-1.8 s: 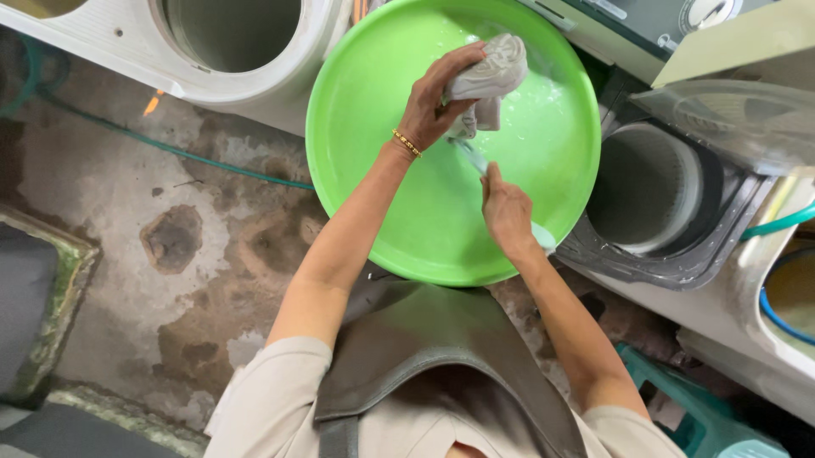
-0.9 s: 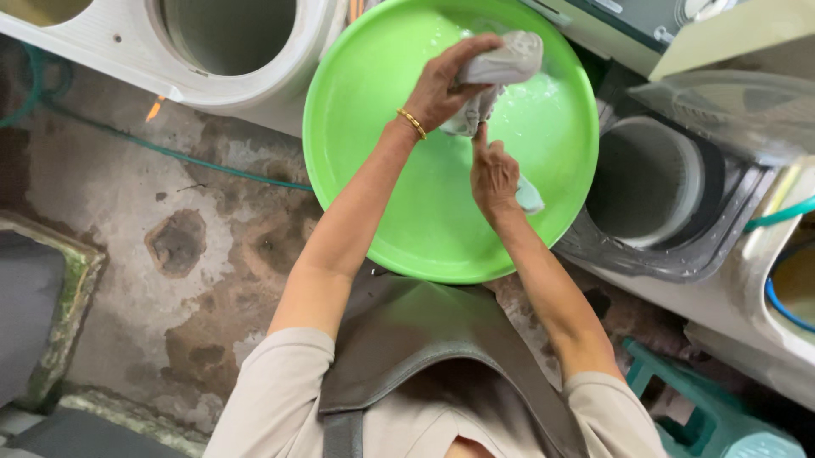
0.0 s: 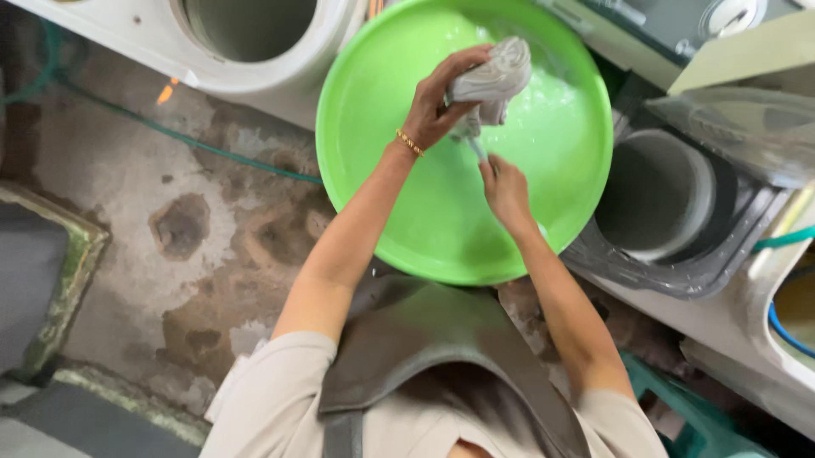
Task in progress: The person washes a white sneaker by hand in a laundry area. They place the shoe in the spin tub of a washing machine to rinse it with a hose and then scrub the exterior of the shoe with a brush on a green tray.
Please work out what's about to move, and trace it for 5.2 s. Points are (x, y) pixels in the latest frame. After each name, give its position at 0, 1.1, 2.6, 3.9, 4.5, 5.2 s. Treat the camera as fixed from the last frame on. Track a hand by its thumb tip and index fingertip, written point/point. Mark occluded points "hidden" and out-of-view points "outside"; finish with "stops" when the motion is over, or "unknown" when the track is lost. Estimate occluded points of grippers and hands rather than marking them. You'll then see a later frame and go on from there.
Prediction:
white sneaker: (490, 80) (466, 86) (462, 78) (460, 80) (452, 75) (453, 84)
pale blue long-handled scrub brush: (500, 184) (490, 183) (516, 154) (518, 174) (499, 170) (501, 175)
left hand: (479, 98)/(482, 53) (460, 107)/(457, 62) (454, 106)/(455, 59) (451, 104)/(450, 60) (447, 104)/(443, 59) (443, 104)/(441, 61)
right hand: (477, 161)/(481, 164) (477, 158)/(468, 161) (491, 147)/(496, 139) (489, 157)/(494, 152) (476, 152)/(483, 145) (482, 158)/(488, 143)

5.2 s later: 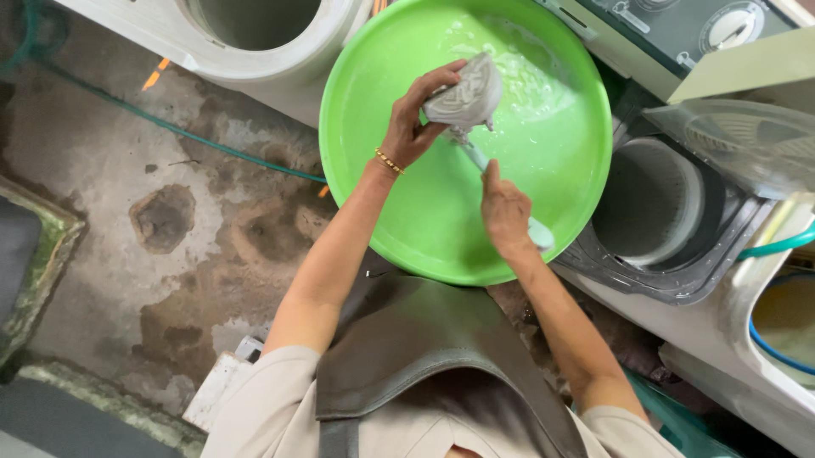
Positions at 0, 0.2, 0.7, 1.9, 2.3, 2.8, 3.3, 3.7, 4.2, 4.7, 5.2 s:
white sneaker: (466, 98) (472, 93) (471, 95) (431, 119) (432, 132) (478, 101) (456, 109) (474, 108) (496, 103) (486, 106) (484, 104)
pale blue long-handled scrub brush: (502, 188) (496, 169) (518, 186) (514, 166) (513, 171) (538, 167) (541, 176) (541, 174) (515, 196) (536, 181) (554, 177)
left hand: (455, 117)/(457, 75) (459, 120)/(463, 77) (457, 119)/(464, 76) (419, 157)/(407, 115) (417, 184)/(395, 132) (448, 152)/(457, 120) (490, 127)/(493, 107) (459, 170)/(454, 158) (466, 118)/(505, 109) (458, 118)/(495, 113) (459, 118)/(497, 110)
right hand: (484, 171)/(491, 156) (489, 158)/(488, 138) (510, 172)/(513, 151) (493, 154)/(494, 153) (493, 151)/(501, 144) (519, 146)/(526, 144) (523, 151)/(531, 147) (522, 150)/(530, 146) (505, 171)/(514, 161) (516, 159)/(523, 163) (527, 163)/(534, 164)

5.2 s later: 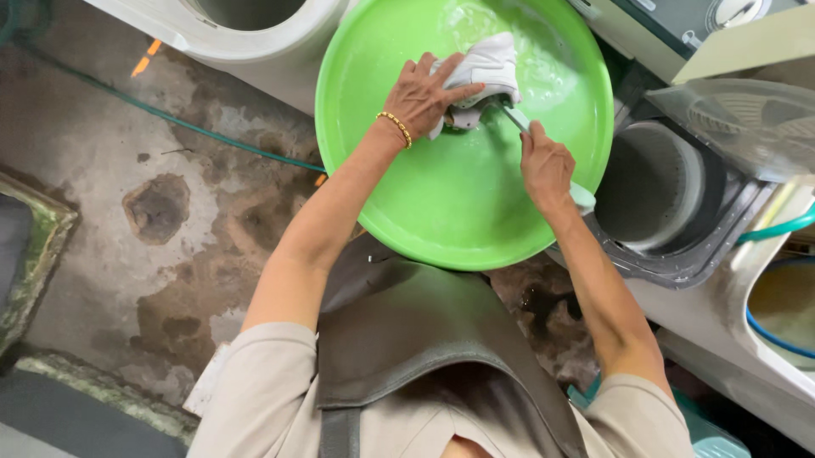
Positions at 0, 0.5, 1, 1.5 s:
pale blue long-handled scrub brush: (544, 155) (535, 153) (512, 161) (504, 167)
right hand: (516, 141)/(524, 142) (508, 137)/(514, 136) (491, 144)/(499, 137) (494, 143)/(501, 134)

